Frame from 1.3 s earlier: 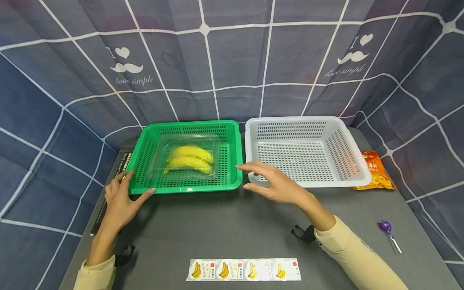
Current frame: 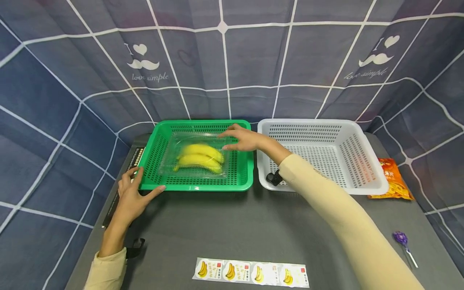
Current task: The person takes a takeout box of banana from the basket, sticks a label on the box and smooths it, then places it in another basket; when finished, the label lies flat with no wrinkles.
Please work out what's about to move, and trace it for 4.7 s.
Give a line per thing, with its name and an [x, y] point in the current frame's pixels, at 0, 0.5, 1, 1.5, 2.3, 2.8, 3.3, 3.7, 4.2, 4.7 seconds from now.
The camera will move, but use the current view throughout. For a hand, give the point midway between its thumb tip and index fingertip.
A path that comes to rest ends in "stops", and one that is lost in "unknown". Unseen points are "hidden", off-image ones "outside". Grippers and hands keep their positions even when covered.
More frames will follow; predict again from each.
clear plastic box of bananas: [196, 155] [195, 155] [195, 155] [195, 156] [202, 155] [202, 155] [201, 147] [201, 146] [204, 144] [211, 153]
right hand: [218, 142] [214, 145] [213, 145] [212, 143] [215, 137] [215, 137] [219, 131] [221, 128] [226, 127] [234, 133]

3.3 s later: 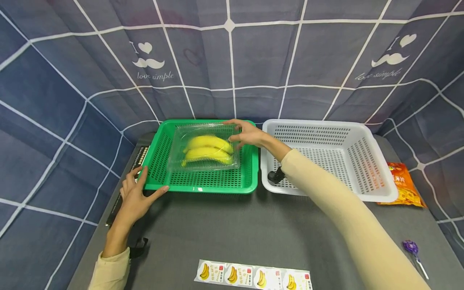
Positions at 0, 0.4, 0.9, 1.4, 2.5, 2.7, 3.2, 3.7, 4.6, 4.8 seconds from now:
clear plastic box of bananas: [205, 147] [206, 146] [208, 144] [215, 154] [228, 171] [230, 174] [237, 191] [245, 217] [254, 235] [255, 234]
right hand: [223, 131] [226, 129] [231, 127] [239, 135] [261, 152] [263, 156] [272, 171] [280, 194] [286, 221] [286, 220]

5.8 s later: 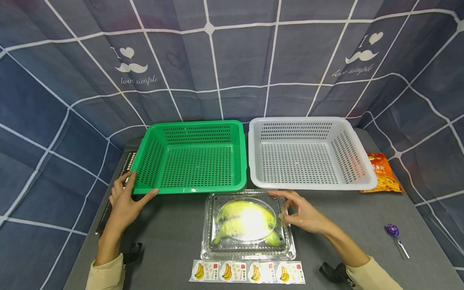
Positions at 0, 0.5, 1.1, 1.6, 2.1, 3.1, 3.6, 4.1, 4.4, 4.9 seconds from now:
strip of banana labels: [247, 271] [247, 271] [247, 271] [247, 271] [247, 271] [242, 269] [240, 274] [234, 272] [231, 258] [240, 241]
banana sticker label: [261, 271] [261, 271] [261, 271] [261, 271] [261, 271] [256, 270] [254, 275] [254, 272] [250, 268] [256, 250]
left hand: [140, 181] [139, 181] [142, 183] [179, 225] [199, 272] [199, 272] [199, 279] [194, 272] [199, 249] [209, 233]

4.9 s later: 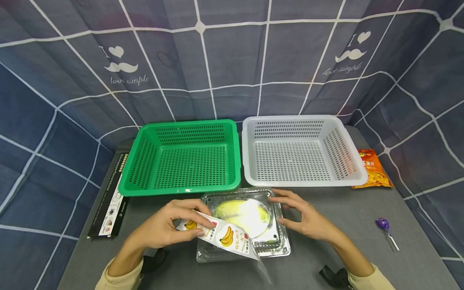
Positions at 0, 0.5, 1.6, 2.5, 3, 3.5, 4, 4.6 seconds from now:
strip of banana labels: [236, 240] [238, 232] [241, 207] [255, 184] [252, 186] [250, 190] [250, 192] [250, 194]
banana sticker label: [252, 249] [252, 244] [254, 226] [253, 182] [250, 184] stops
left hand: [205, 234] [206, 223] [212, 190] [215, 168] [233, 185] [236, 190] [240, 190] [241, 193]
right hand: [272, 212] [275, 212] [260, 228] [257, 187] [252, 188] [252, 184] stops

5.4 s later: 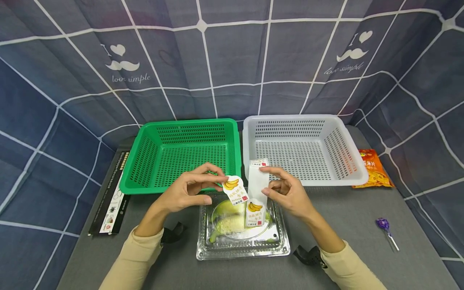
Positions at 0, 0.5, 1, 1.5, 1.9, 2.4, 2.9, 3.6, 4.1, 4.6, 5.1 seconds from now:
strip of banana labels: [257, 191] [263, 191] [263, 192] [264, 193] [264, 192] [267, 190] [269, 188] [267, 190] [264, 205] [254, 221] [249, 213]
banana sticker label: [235, 190] [238, 219] [242, 222] stops
left hand: [219, 193] [230, 217] [234, 221] [236, 237] [236, 235] [235, 234] [231, 239] [230, 232] [220, 213] [226, 222] [218, 216]
right hand: [262, 182] [268, 178] [268, 179] [268, 180] [268, 180] [272, 178] [274, 175] [272, 179] [265, 206] [261, 221] [264, 213]

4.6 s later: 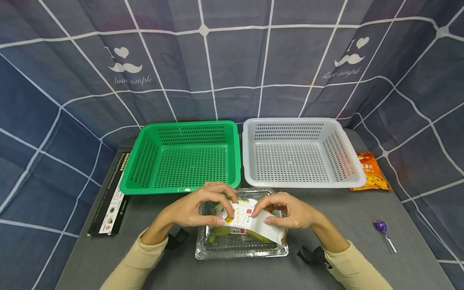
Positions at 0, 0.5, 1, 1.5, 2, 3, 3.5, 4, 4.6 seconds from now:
strip of banana labels: [254, 221] [248, 213] [244, 215] [230, 232] [219, 262] [214, 263] stops
banana sticker label: [238, 230] [238, 230] [238, 230] [238, 230] [238, 230] [238, 230] [238, 230] [238, 230] [240, 214]
left hand: [225, 222] [217, 216] [212, 220] [199, 242] [187, 263] [187, 269] [188, 265] [194, 237] [204, 224]
right hand: [260, 222] [263, 214] [266, 215] [272, 218] [270, 212] [269, 219] stops

